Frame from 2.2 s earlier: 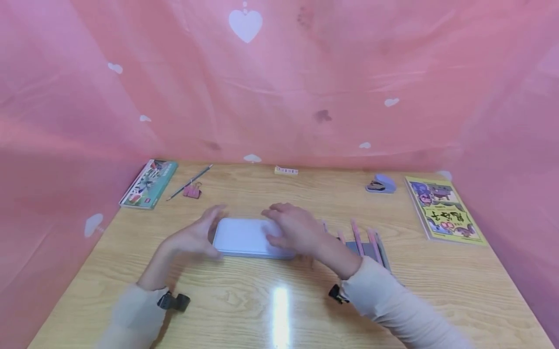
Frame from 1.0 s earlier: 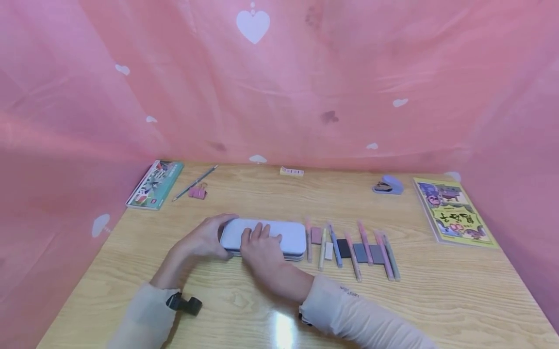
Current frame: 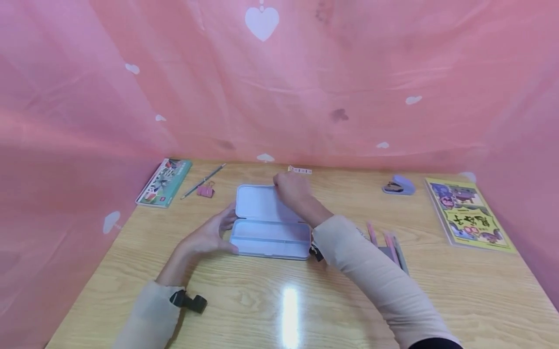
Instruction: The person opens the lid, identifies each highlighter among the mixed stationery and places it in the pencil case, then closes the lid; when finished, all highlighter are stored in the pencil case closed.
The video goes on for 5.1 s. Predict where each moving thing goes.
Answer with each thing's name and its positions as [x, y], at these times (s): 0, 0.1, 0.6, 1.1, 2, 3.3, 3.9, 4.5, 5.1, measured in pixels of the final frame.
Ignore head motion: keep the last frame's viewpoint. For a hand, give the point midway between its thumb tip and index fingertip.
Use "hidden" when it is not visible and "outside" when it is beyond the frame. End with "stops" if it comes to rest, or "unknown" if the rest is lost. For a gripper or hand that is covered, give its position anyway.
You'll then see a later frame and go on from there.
peach highlighter: [316, 242] [316, 242] [316, 242] [316, 242] [316, 242] [324, 219] [288, 200] [255, 223] hidden
right hand: [286, 187] [286, 187] [287, 187] [298, 190] [327, 220] [332, 206] [290, 199] [260, 222] [256, 232]

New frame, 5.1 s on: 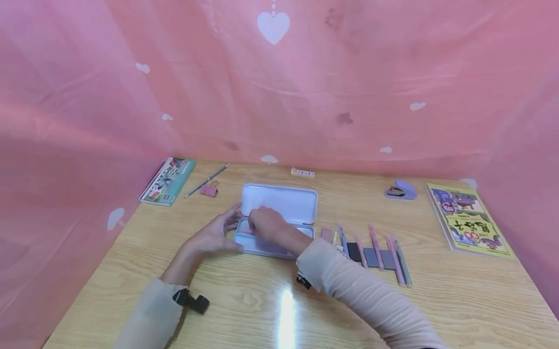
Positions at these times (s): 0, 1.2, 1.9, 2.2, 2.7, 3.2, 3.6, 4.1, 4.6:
yellow highlighter: [333, 253] [333, 253] [333, 251] [333, 245] [339, 209] [288, 207] [266, 215] [252, 228] [253, 229]
right hand: [260, 232] [349, 240] [343, 241] [345, 238] [342, 210] [291, 207] [269, 214] [264, 229] [264, 228]

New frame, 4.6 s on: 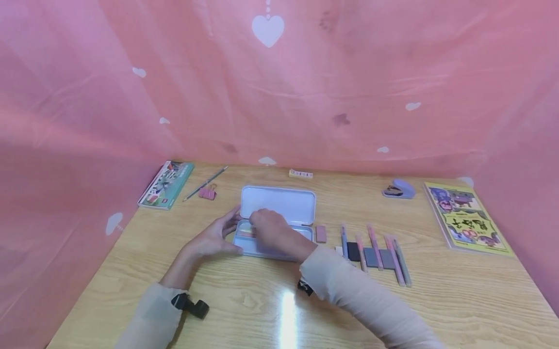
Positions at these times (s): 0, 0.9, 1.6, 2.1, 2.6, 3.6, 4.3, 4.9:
blue highlighter: [344, 243] [344, 243] [346, 246] [348, 221] [298, 212] [252, 226] [263, 229] [263, 229]
right hand: [263, 230] [355, 220] [352, 239] [349, 218] [299, 210] [263, 229] [264, 216] [366, 223]

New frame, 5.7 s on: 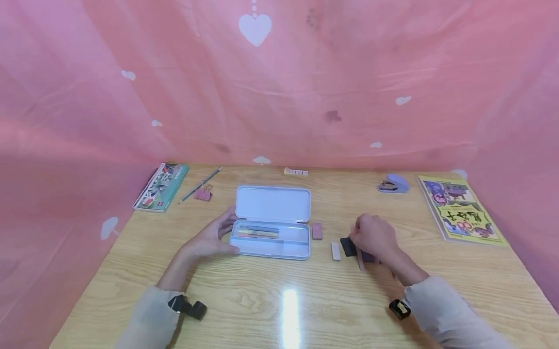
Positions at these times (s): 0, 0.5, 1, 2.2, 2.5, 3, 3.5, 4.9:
light pink highlighter: [358, 251] [357, 221] [291, 218] [251, 222] [259, 224] stops
pink highlighter: [370, 243] [370, 243] [370, 243] [370, 243] [370, 243] [370, 243] [373, 243] [286, 225]
right hand: [366, 235] [353, 209] [286, 210] [254, 220] [284, 211] [378, 210] [380, 231] [281, 221]

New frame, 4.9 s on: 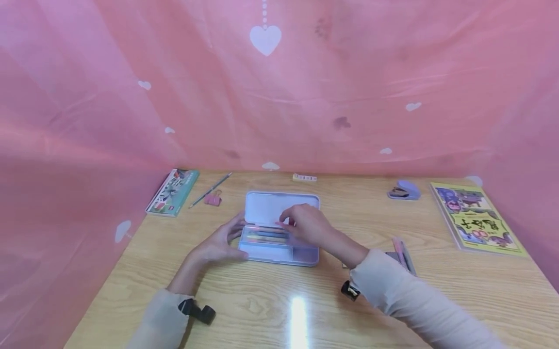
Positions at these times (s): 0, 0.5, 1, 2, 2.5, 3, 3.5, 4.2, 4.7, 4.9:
pink highlighter: [295, 231] [292, 238] stops
pink-purple highlighter: [402, 259] [402, 259] [402, 259] [402, 259] [402, 262] [407, 250] [366, 227] [297, 228] [292, 236] [292, 236]
right hand: [290, 226] [291, 238] [294, 235] [405, 241] [405, 248] [402, 236] [358, 214] [286, 222] [288, 233] [288, 233]

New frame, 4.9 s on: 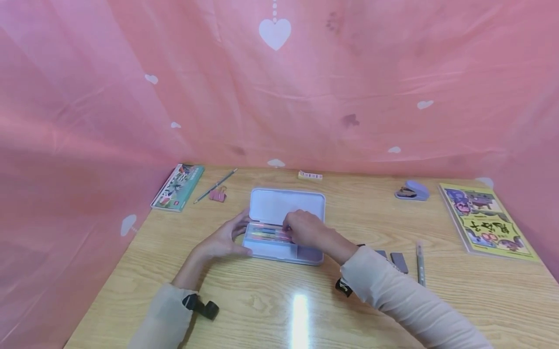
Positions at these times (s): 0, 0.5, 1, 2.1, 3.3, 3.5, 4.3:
gray highlighter: [420, 265] [420, 265] [420, 265] [432, 254] [300, 218] [301, 222] [296, 230]
right hand: [293, 232] [330, 213] [417, 224] [427, 240] [293, 213] [293, 218] [296, 226]

